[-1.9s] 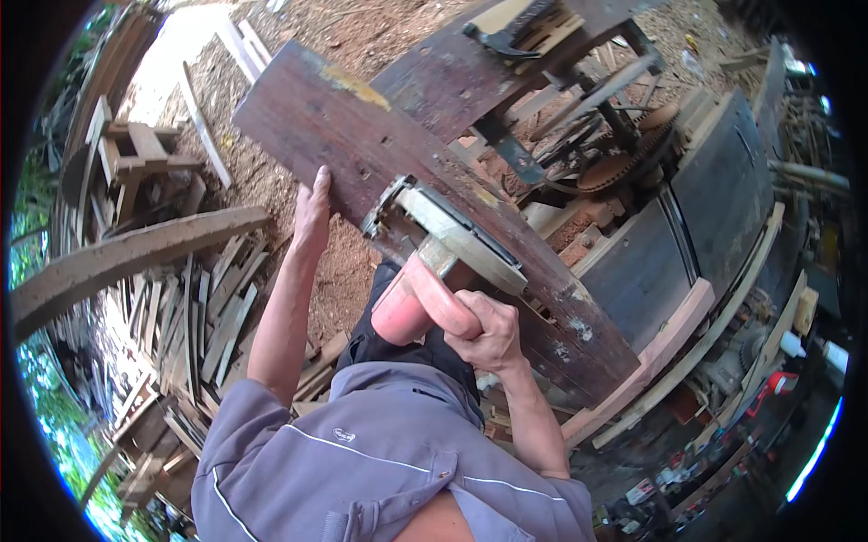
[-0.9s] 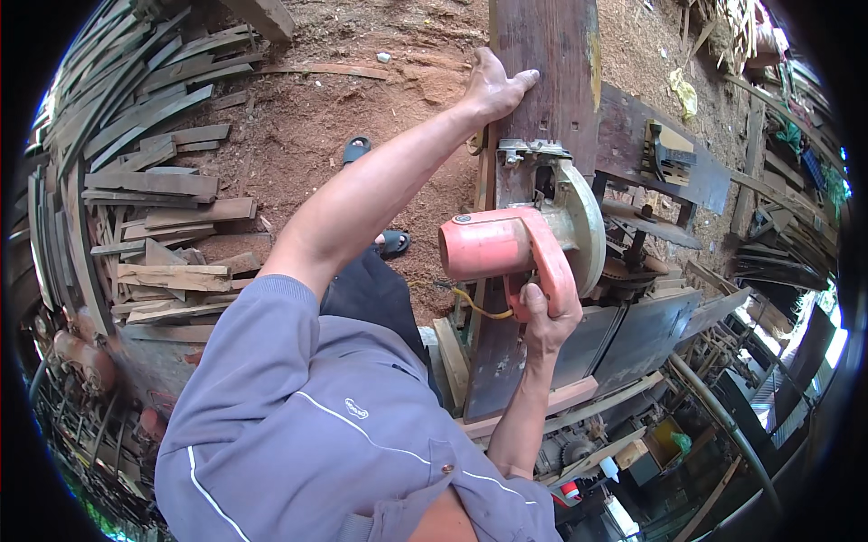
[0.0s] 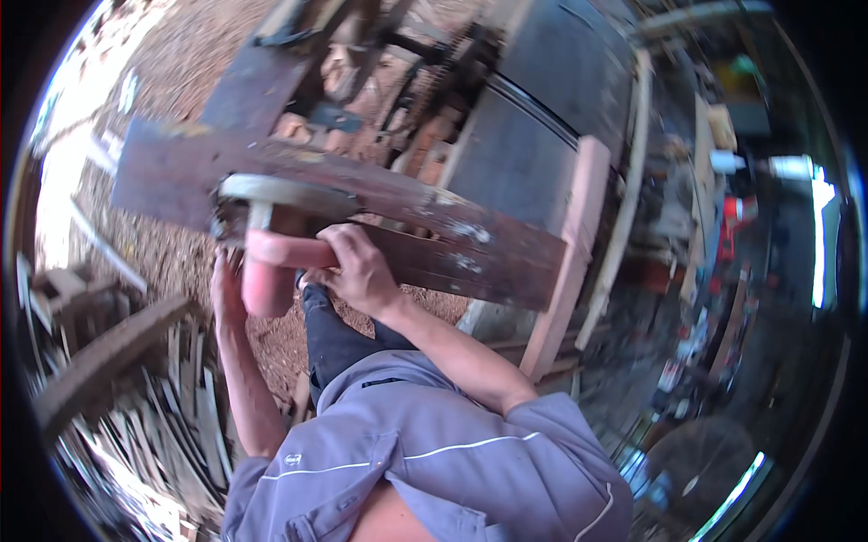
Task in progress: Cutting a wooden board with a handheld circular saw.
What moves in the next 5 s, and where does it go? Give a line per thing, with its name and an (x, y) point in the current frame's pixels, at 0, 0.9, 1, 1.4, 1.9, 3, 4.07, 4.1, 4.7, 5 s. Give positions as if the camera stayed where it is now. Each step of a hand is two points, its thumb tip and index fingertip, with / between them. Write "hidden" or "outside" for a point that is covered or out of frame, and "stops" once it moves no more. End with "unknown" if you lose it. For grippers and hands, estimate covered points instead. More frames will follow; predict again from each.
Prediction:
pink handheld circular saw: (275, 241) (291, 231) stops
wide dark reddish-brown board: (355, 210) (352, 217) (348, 218) (345, 221) (353, 220) (352, 224) (357, 219) (360, 219) (389, 226) (392, 227)
pale pinkish wooden beam: (575, 257) (582, 255) (588, 251) (594, 204) stops
left hand: (216, 251)/(236, 239) (209, 243)/(226, 234) (206, 246)/(225, 236) (206, 244)/(231, 236) (214, 243)/(229, 240) (221, 243)/(230, 239) (165, 199)/(177, 201) (168, 198)/(180, 200) (170, 171)/(172, 165) (468, 319)/(465, 315)
right hand: (308, 277)/(324, 234) (563, 265)/(582, 272) (570, 265)/(595, 269) (580, 204)/(598, 213) (545, 290)/(549, 297) (551, 305)/(541, 292) (568, 296)/(556, 304) (570, 297)/(558, 305) (576, 294)/(561, 309) (573, 294)/(554, 305)

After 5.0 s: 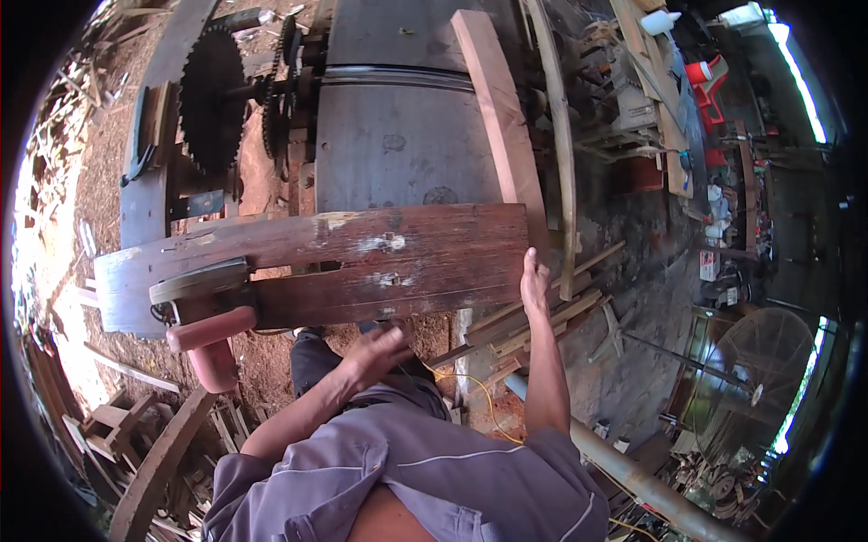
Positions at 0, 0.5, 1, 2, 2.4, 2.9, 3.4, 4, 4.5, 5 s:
pink handheld circular saw: (208, 317) (208, 317) (208, 317) (208, 317) (205, 319) (225, 299) (233, 281) (223, 287) stops
wide dark reddish-brown board: (317, 259) (321, 256) (324, 252) (299, 253) (261, 230) stops
pale pinkish wooden beam: (513, 144) (513, 144) (512, 159) (295, 306) stops
left hand: (395, 330)/(404, 321) (395, 310)/(396, 295) (394, 305)/(396, 292) (402, 290)/(409, 282) (345, 342)/(356, 340) (157, 318)/(151, 331) (188, 304)/(185, 309) (197, 297)/(200, 305) stops
right hand: (531, 248)/(520, 264) (536, 251)/(538, 258) (505, 287)/(535, 265) (431, 253)/(450, 227) (205, 365)/(184, 320) (220, 335)/(217, 312) (233, 317)/(230, 299) (224, 321)/(220, 309) (220, 316)/(216, 306) (217, 320)/(208, 305)

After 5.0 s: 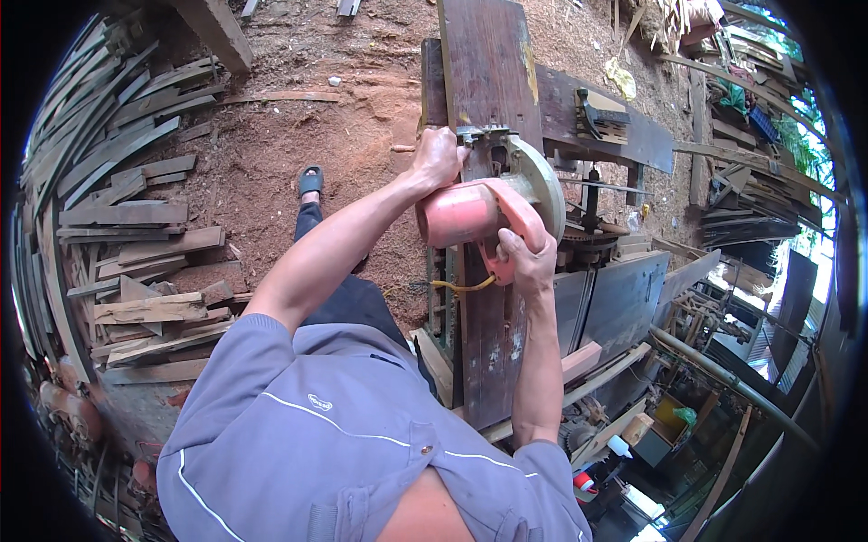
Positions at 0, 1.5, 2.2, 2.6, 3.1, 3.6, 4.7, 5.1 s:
pink handheld circular saw: (494, 206) (495, 197) (495, 195) (494, 194) (493, 191) stops
wide dark reddish-brown board: (479, 252) (489, 266) (484, 261) (484, 258) (483, 255) hidden (480, 248) (480, 247)
left hand: (467, 148)/(450, 155) (483, 311)/(467, 295) stops
right hand: (501, 233)/(504, 214) (504, 223)/(505, 202) (505, 222)/(504, 212) (504, 222)/(504, 210) (503, 219)/(502, 210) stops

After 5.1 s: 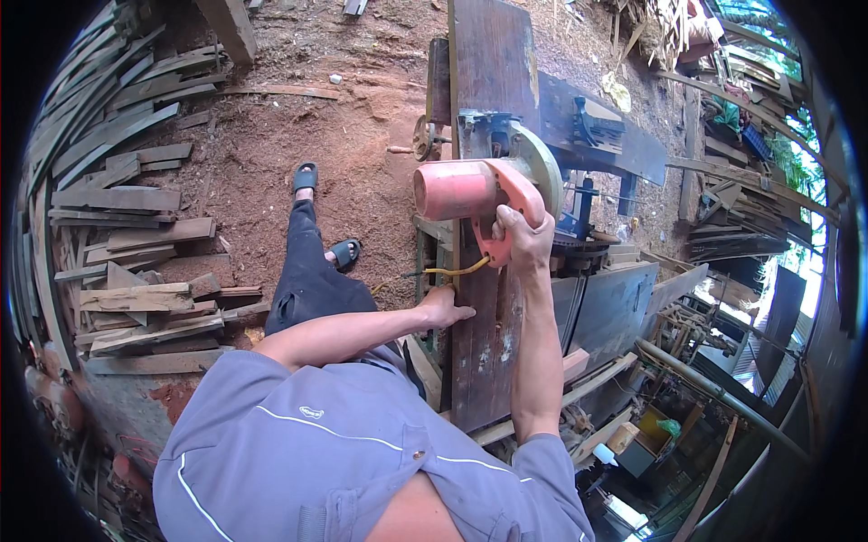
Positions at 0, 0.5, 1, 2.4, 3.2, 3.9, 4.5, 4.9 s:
pink handheld circular saw: (491, 184) (491, 200) (490, 206) (489, 193) (489, 187) (490, 185) (489, 187) (491, 201)
left hand: (474, 314)/(455, 298) (473, 310)/(454, 294) (474, 308)/(458, 287) (474, 312)/(460, 291) (475, 313)/(457, 295) (475, 310)/(459, 294) (472, 313)/(455, 294) (390, 141)/(377, 144)
right hand: (502, 208)/(500, 203) (500, 224)/(499, 221) (497, 233)/(498, 227) (499, 220)/(499, 202) (499, 212)/(498, 201) (499, 209)/(498, 201) (498, 210)/(496, 204) (499, 227)/(500, 216)

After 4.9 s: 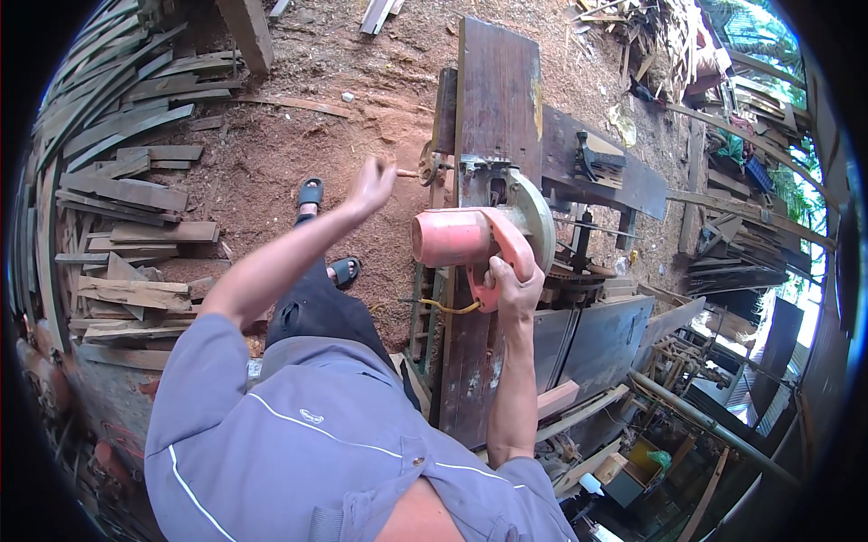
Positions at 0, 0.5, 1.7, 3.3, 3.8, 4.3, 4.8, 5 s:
left hand: (395, 167)/(383, 168) (487, 117)/(446, 83) (477, 103)/(457, 103) stops

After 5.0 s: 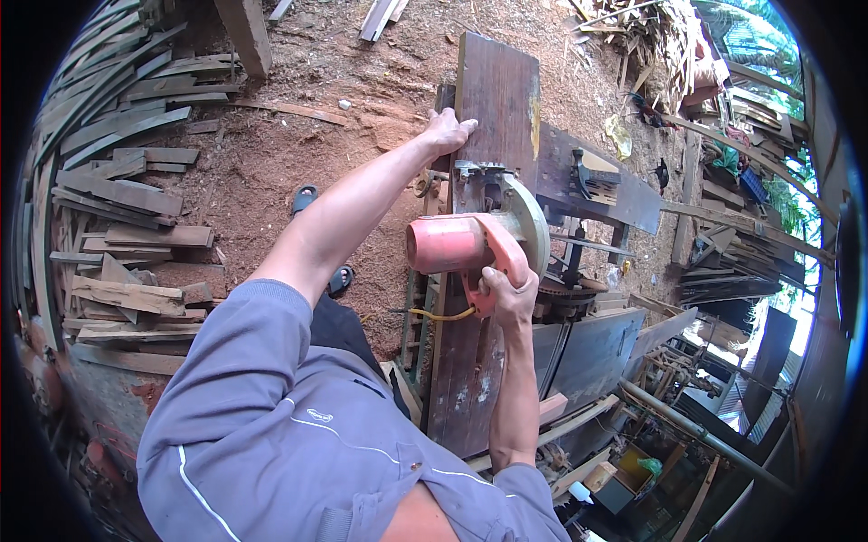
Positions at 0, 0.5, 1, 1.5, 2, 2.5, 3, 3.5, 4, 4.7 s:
right hand: (485, 270)/(489, 255) (484, 280)/(486, 272) (483, 279)/(484, 270) (483, 275)/(486, 258) (485, 268)/(488, 254) stops

